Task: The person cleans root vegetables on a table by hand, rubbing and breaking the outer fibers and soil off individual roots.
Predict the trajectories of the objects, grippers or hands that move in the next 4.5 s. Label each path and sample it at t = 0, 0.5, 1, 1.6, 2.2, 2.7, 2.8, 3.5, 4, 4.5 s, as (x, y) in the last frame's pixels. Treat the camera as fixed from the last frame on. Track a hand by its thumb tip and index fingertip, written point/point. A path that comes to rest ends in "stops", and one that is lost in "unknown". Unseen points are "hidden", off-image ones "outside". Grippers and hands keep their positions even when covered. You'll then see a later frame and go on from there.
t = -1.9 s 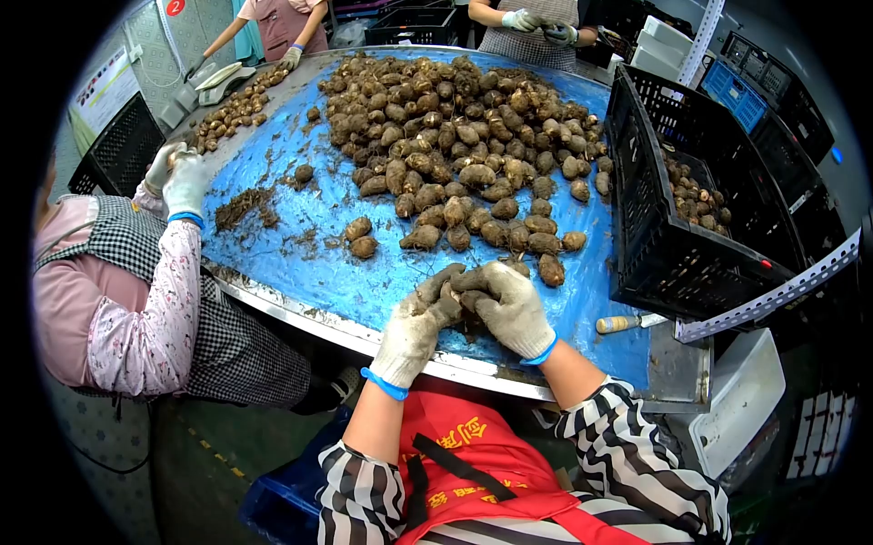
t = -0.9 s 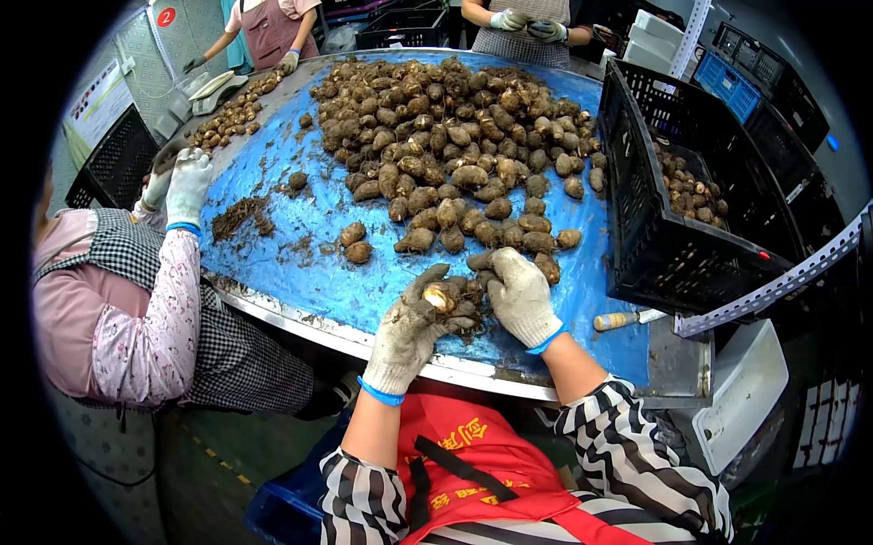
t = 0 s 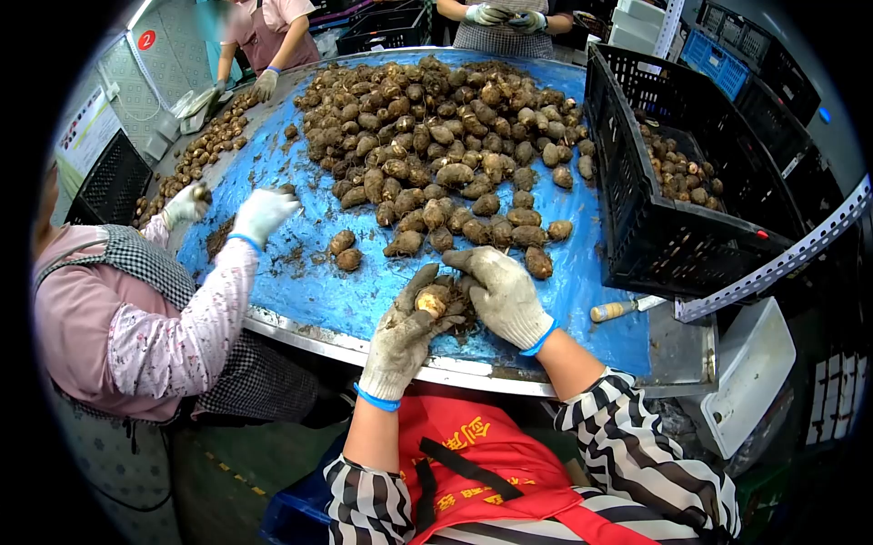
left hand: (428, 311)/(432, 271) (414, 312)/(428, 270) (447, 322)/(433, 267) (464, 326)/(438, 275) (462, 320)/(447, 287) (456, 319)/(435, 276) (455, 323)/(433, 272) (452, 320)/(416, 258) (456, 326)/(426, 268) (453, 322)/(421, 268)
right hand: (468, 283)/(455, 267) (479, 274)/(479, 265) (462, 290)/(451, 267) (460, 305)/(435, 283) (464, 292)/(467, 284) (457, 298)/(452, 288) (472, 282)/(466, 273) (453, 306)/(441, 282) (460, 287)/(463, 281) (461, 300)/(454, 291)

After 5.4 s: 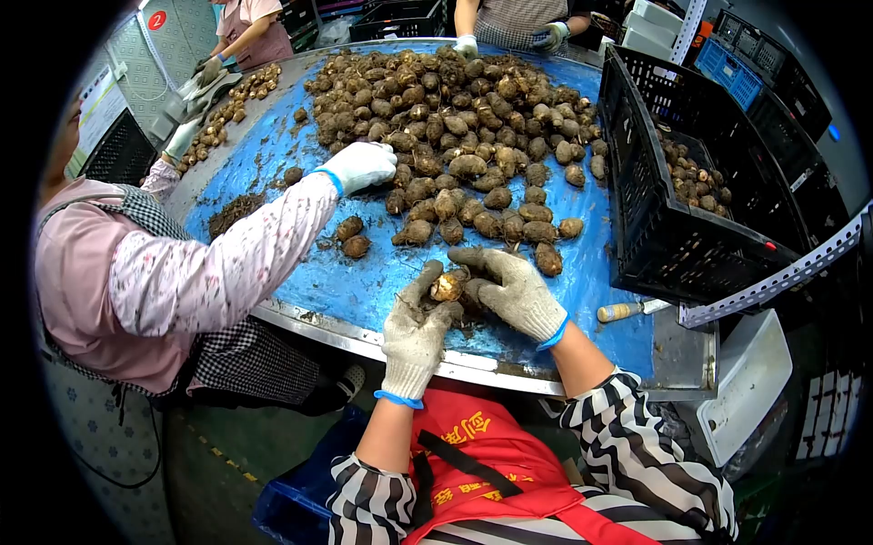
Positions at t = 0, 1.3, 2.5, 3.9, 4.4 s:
left hand: (452, 307)/(433, 268) (458, 312)/(444, 275) (449, 309)/(443, 277) (446, 281)/(456, 282) (448, 287)/(459, 284)
right hand: (469, 287)/(459, 259) (478, 275)/(474, 267) (476, 280)/(473, 268) (536, 234)/(535, 223) (512, 276)/(509, 249)

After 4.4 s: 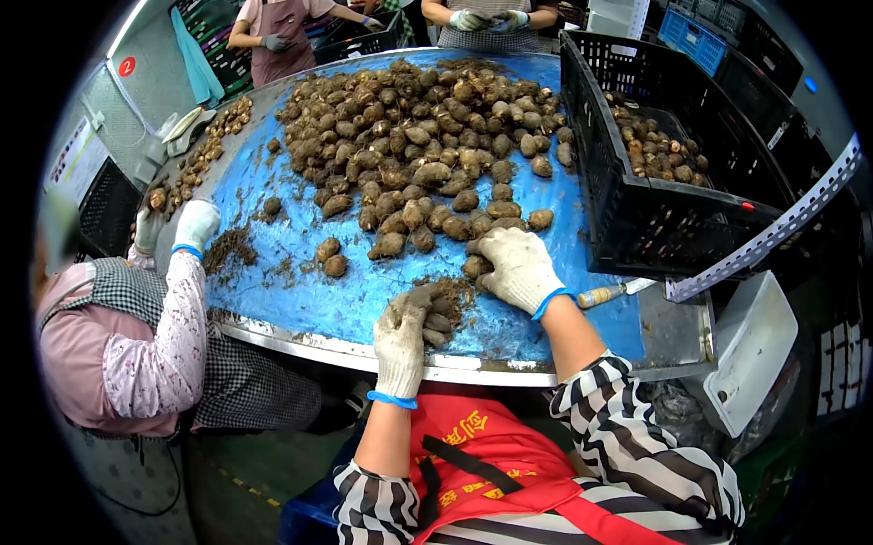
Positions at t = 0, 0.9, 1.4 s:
soil-covered taro root: (479, 266) (424, 288) (424, 289)
left hand: (420, 294)/(432, 290) (422, 299)/(417, 277) (436, 308)/(419, 271)
right hand: (484, 276)/(478, 249) (439, 282)/(426, 264) (438, 289)/(437, 273)

